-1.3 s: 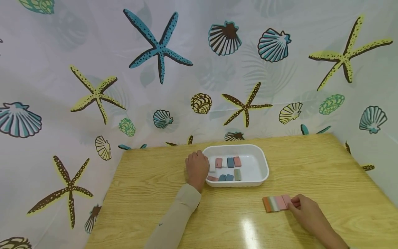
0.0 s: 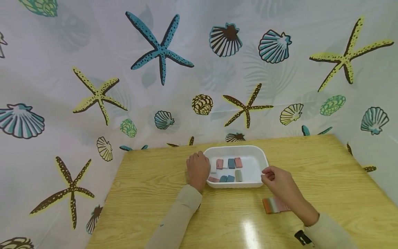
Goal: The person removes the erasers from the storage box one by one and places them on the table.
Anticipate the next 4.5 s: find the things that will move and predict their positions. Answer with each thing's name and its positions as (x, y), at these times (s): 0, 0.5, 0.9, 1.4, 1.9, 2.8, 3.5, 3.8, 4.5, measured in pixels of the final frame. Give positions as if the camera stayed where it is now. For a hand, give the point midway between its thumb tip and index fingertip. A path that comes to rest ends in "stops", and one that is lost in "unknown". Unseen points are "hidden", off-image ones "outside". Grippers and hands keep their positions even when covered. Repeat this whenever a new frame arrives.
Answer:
pink eraser: (238, 163) (238, 163) (238, 163) (238, 162) (238, 163) (239, 159) (252, 163) (262, 171) (289, 191)
right hand: (260, 173) (245, 167) (242, 166) (240, 165) (238, 162) (239, 160) (252, 165) (261, 173) (285, 190)

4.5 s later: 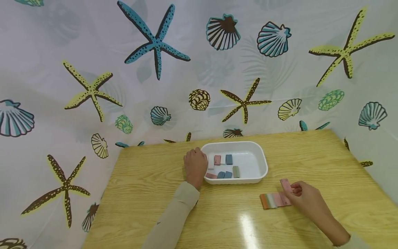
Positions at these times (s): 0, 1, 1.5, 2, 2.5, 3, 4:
pink eraser: (286, 186) (293, 198) stops
right hand: (283, 186) (291, 197) (291, 198) (290, 197) (287, 186) (265, 175) (236, 164)

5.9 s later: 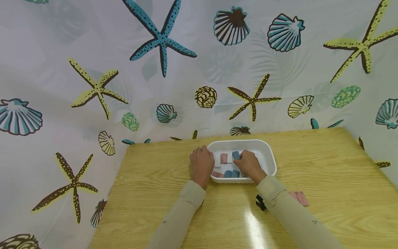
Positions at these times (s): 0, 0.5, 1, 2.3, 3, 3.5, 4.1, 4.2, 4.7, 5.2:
blue eraser: (236, 156) (236, 155) (238, 153) (293, 180) (310, 197) stops
right hand: (236, 158) (236, 158) (238, 155) (291, 181) (307, 196) (307, 197) (308, 197) (309, 197) (302, 185) (271, 173)

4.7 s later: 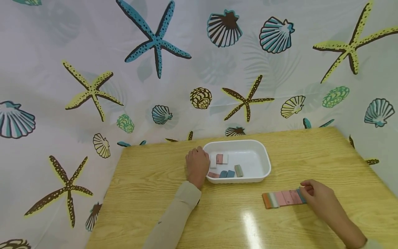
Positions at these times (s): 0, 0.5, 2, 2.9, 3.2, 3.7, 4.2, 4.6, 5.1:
gray-green eraser: (239, 171) (239, 171) (238, 169) (236, 162) (243, 159) (260, 167) (276, 178) (294, 186) (307, 202)
right hand: (296, 183) (266, 172) (239, 171) (238, 162) (243, 159) (260, 167) (274, 176) (291, 185) (303, 200)

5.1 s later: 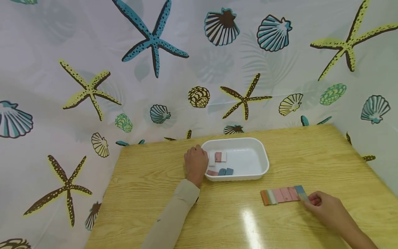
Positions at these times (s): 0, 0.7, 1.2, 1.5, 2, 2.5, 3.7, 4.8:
gray-green eraser: (304, 199) (306, 205) (307, 205) (306, 204) (307, 207) stops
right hand: (300, 197) (302, 204) (303, 202) (303, 201) (296, 187) (267, 172) (236, 168) (228, 165)

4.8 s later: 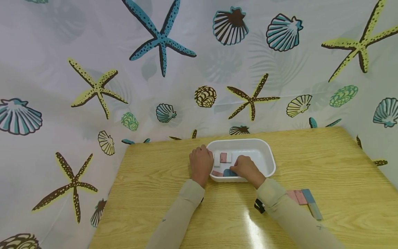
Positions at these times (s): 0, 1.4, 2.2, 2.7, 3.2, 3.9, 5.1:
blue eraser: (234, 173) (233, 172) (246, 162) (273, 171) (293, 187) (301, 205) (305, 207)
right hand: (233, 166) (232, 165) (244, 156) (268, 164) (287, 179) (295, 197) (300, 202)

